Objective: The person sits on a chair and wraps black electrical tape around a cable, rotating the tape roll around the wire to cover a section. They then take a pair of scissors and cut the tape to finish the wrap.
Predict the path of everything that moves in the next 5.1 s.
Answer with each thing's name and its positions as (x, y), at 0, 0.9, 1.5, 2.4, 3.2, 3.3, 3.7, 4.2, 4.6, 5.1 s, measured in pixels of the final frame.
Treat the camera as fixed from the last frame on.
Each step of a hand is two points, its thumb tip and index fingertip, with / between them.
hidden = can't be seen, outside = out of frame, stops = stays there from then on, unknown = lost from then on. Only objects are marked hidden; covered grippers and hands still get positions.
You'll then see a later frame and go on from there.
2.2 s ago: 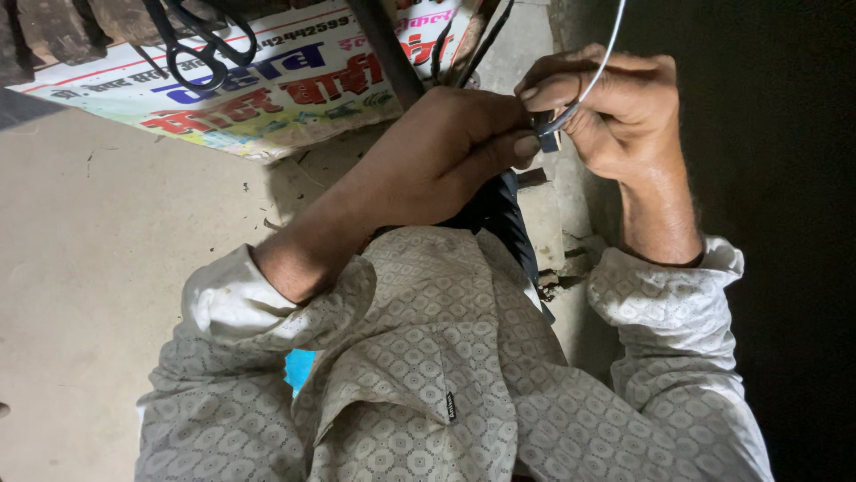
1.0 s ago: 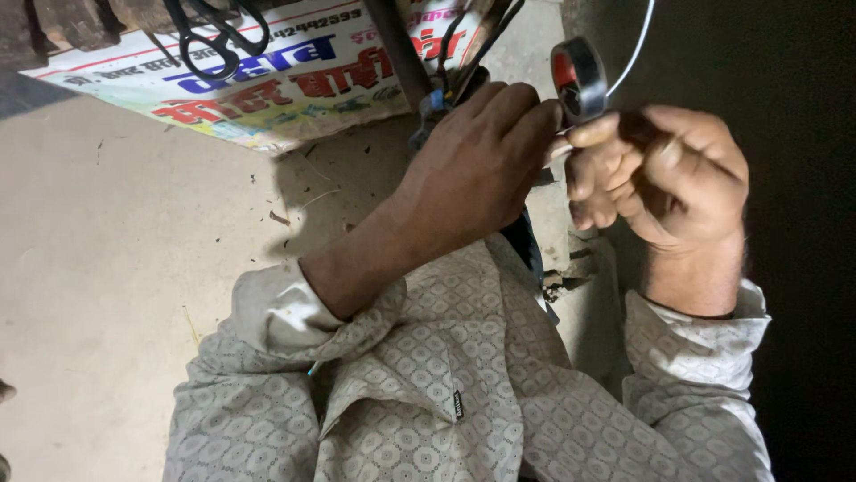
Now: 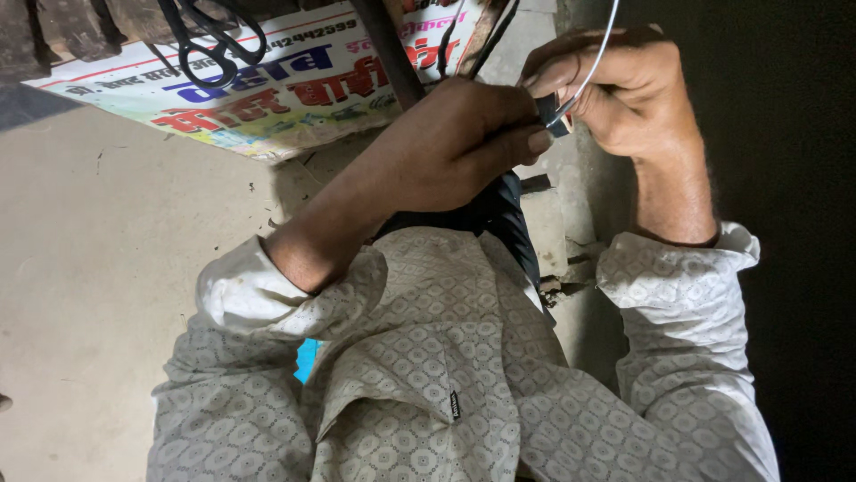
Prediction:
black electrical tape roll: (554, 115) (607, 166) (543, 61) (572, 129) (540, 72) (538, 92) (550, 100) (587, 130) (525, 74) (552, 113)
white cable with black taped joint: (551, 120) (561, 122) (551, 106) (534, 105) (540, 94) (538, 93) (534, 102) (540, 98) (526, 92) (527, 101)
left hand: (542, 143)/(523, 143) (540, 144)/(545, 108) (542, 114)/(520, 140) (517, 124)/(513, 120) (536, 79)/(522, 138) (532, 82)/(513, 144) (533, 120)/(516, 141) (516, 121)/(531, 86) (518, 84)/(511, 125) (524, 114)/(512, 129)
right hand: (550, 90)/(549, 90) (614, 150)/(591, 137) (634, 85)/(612, 87) (583, 116)/(563, 108) (567, 71)/(553, 47) (549, 84)/(533, 62) (549, 64)/(537, 76) (594, 106)/(571, 107) (576, 50)/(564, 47) (549, 95)/(541, 84)

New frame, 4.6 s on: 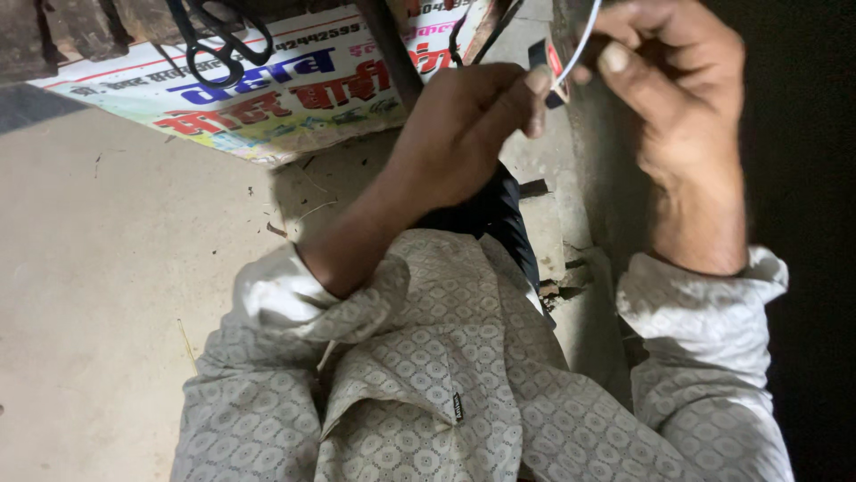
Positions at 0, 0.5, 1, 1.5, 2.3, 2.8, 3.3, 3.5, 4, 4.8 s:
black electrical tape roll: (548, 72) (570, 114) (605, 111) (552, 63) (600, 117) (528, 62) (548, 102) (552, 110) (566, 114) (595, 104)
left hand: (541, 82)/(530, 126) (546, 113)/(530, 130) (534, 110)/(548, 72) (547, 95)/(535, 124) (531, 114)/(540, 79) (543, 104)/(529, 107) (533, 69)/(526, 130) (522, 82)/(520, 131) (519, 105)/(520, 123) (523, 116)/(533, 75)
right hand: (601, 48)/(588, 45) (568, 96)/(560, 84) (607, 91)/(581, 87) (590, 58)/(574, 51) (603, 88)/(580, 87) (611, 83)/(584, 88) (548, 91)/(532, 63) (552, 108)/(537, 85) (568, 106)/(554, 88) (603, 80)/(569, 89)

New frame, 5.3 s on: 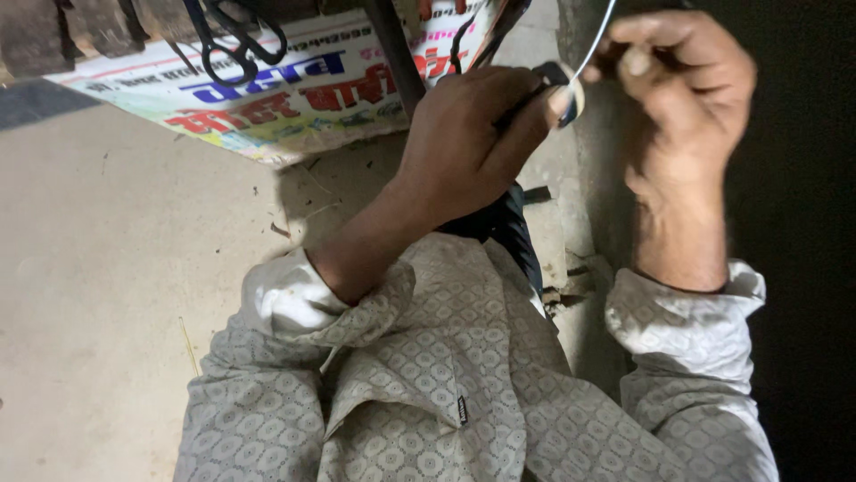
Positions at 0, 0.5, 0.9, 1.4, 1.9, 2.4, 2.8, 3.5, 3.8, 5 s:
black electrical tape roll: (559, 94) (570, 114) (588, 116) (596, 125) (555, 72) (569, 94) (573, 102) (587, 122) (583, 126) (555, 221)
left hand: (559, 106)/(527, 123) (544, 106)/(528, 120) (547, 106)/(536, 105) (539, 104)/(554, 73) (542, 113)/(547, 86) (554, 78)/(533, 113) (548, 96)/(541, 104) (555, 87)/(539, 79) (557, 94)/(562, 59) (599, 80)/(584, 70)
right hand: (634, 52)/(612, 51) (561, 102)/(554, 83) (585, 101)/(574, 84) (595, 112)/(576, 99) (608, 86)/(580, 108) (591, 68)/(581, 46) (562, 82)/(558, 65) (583, 105)/(575, 88) (608, 104)/(592, 99) (558, 216)/(551, 196)

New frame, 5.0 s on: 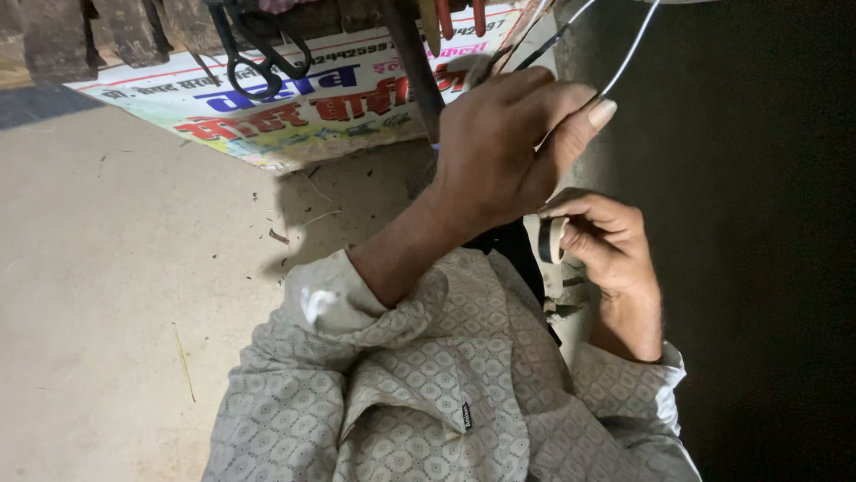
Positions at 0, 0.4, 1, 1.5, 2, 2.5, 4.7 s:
black electrical tape roll: (551, 240) (568, 189) (530, 110) (546, 149) (583, 172) (568, 171) outside
white cable with black taped joint: (575, 114) (563, 124) (544, 127) stops
left hand: (598, 116)/(584, 105) (539, 60)/(584, 90) (437, 160)/(447, 155) (494, 198)/(502, 165) (546, 198)/(548, 188) (545, 204)/(532, 189) unknown
right hand: (555, 235)/(548, 215) (597, 181)/(596, 165) (584, 141)/(581, 118) (549, 155)/(563, 137) (559, 175)/(577, 166) (558, 179)/(561, 167) (518, 210)/(514, 196)

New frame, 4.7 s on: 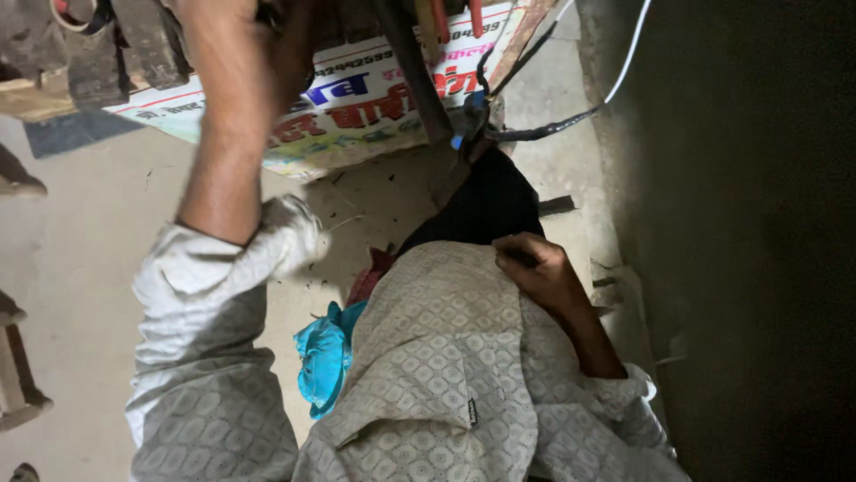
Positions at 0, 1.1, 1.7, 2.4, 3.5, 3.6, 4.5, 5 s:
white cable with black taped joint: (548, 130) (598, 128) (606, 102) stops
black-handled scissors: (159, 109) (159, 109) (159, 109) (159, 109) (159, 109) (159, 109) (248, 24) (318, 85)
small red and silver packet: (206, 61) (206, 61) (206, 61) outside (391, 58) (406, 95) (238, 145) (256, 144)
right hand: (503, 263)/(498, 246) (641, 116)/(619, 119) (628, 133)/(622, 125) (629, 184)/(618, 185) (537, 183)/(525, 150) (510, 167)/(492, 123) (287, 88)/(275, 52) (326, 139)/(351, 122)

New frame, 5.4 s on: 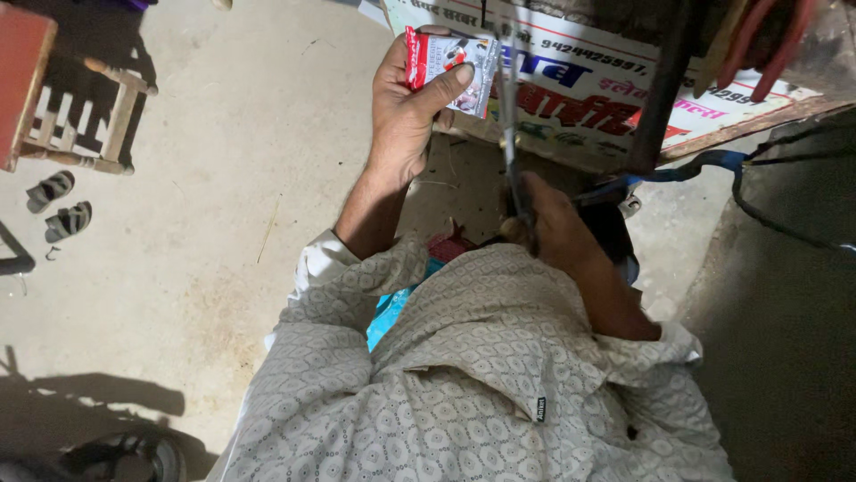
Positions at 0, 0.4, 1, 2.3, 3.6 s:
black-handled scissors: (511, 158) (498, 149) (517, 161) (517, 163) (511, 129)
small red and silver packet: (451, 72) (445, 67) (450, 71) (442, 59) (413, 63)
left hand: (464, 71)/(448, 40) (463, 62)/(450, 35) (449, 63)/(452, 33) (441, 59)/(451, 44) (379, 56)/(428, 44)
right hand: (500, 222)/(506, 193) (481, 234)/(503, 191) (518, 242)/(501, 209) (485, 243)/(531, 216) (499, 231)/(547, 181)

